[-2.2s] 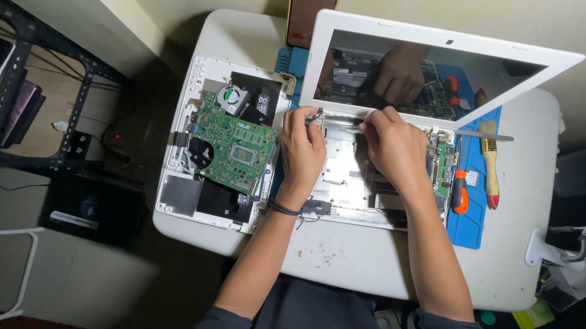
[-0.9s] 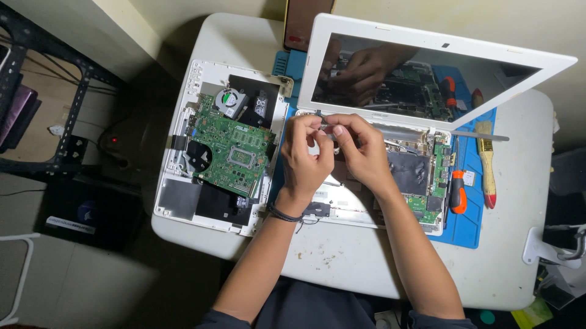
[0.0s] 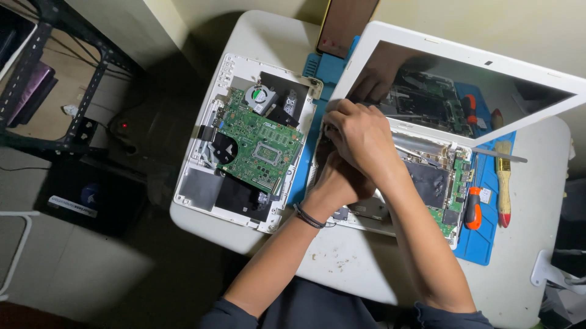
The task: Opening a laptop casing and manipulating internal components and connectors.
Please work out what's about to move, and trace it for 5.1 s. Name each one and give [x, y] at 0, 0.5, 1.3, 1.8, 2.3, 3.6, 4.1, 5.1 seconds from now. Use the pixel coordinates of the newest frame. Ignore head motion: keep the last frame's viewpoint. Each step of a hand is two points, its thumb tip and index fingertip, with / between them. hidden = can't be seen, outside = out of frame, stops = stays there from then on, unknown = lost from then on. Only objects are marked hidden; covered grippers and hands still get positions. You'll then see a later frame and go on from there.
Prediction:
left hand: [374, 166]/[364, 177] [367, 170]/[359, 178] [355, 152]/[360, 145] [348, 143]/[350, 119] [342, 142]/[348, 130] [353, 136]/[358, 118] [379, 137]/[375, 133] [363, 137]/[366, 127]
right hand: [330, 133]/[328, 125] [328, 134]/[323, 122] [379, 134]/[378, 126] [382, 126]/[382, 118] [370, 127]/[371, 117] [379, 130]/[378, 120] [380, 132]/[373, 124] [380, 134]/[381, 119]

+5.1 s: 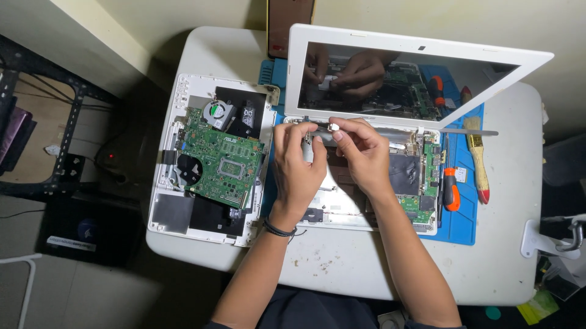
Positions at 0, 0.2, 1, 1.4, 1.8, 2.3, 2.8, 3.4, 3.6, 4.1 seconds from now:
small white hinge cover: [334, 127] [337, 125] [310, 124] [303, 122] [303, 124] [314, 123] [307, 126] [299, 130] [303, 122] [307, 120]
black display cable: [321, 125] [322, 125] [305, 125] [300, 126] [301, 123] [308, 123] [307, 122] [299, 125] [300, 128] hidden
left hand: [315, 138]/[315, 127] [311, 144]/[311, 124] [298, 135]/[301, 124] [297, 134]/[299, 127] [298, 135]/[300, 127] [308, 136]/[304, 127] [301, 141]/[300, 133] [295, 139]/[295, 127] [298, 132]/[299, 119] [303, 122]/[301, 125]
right hand: [335, 131]/[333, 117] [338, 130]/[338, 117] [313, 123]/[313, 121] [306, 121]/[308, 123] [309, 129]/[306, 117] [316, 124]/[315, 119] [312, 126]/[312, 118] [307, 128]/[306, 126] [311, 126]/[311, 123] [318, 129]/[315, 124]

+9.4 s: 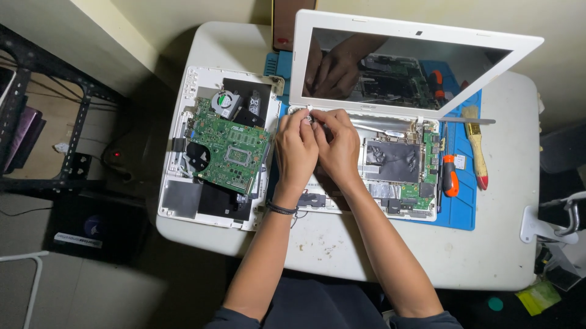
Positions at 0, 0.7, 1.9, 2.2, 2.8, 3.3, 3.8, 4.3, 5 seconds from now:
left hand: [304, 121]/[307, 111] [303, 124]/[306, 112] [306, 129]/[308, 125] [307, 131]/[310, 129] [316, 135]/[313, 125] [313, 133]/[309, 110] [314, 134]/[313, 111] [304, 129]/[304, 113] [303, 129]/[307, 105]
right hand: [316, 125]/[312, 112] [313, 120]/[313, 115] [315, 115]/[316, 113] [312, 111]/[317, 112] [318, 115]/[318, 112] [318, 119]/[313, 111] [328, 132]/[313, 112] [329, 131]/[324, 122] [315, 132]/[314, 114]

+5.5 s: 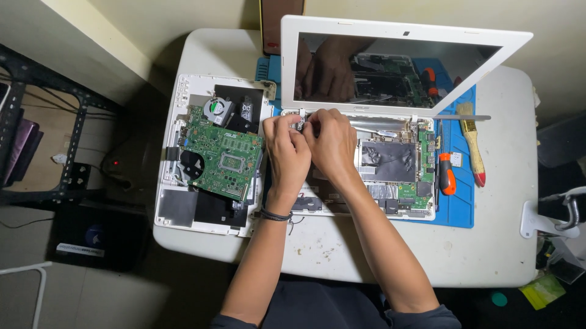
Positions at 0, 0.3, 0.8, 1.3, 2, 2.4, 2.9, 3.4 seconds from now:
right hand: [310, 125]/[312, 125] [310, 118]/[311, 123] [308, 123]/[310, 121] [312, 118]/[308, 118] [311, 117]/[310, 117] [308, 119]/[309, 117] [307, 116]/[313, 119] [306, 113]/[312, 124]

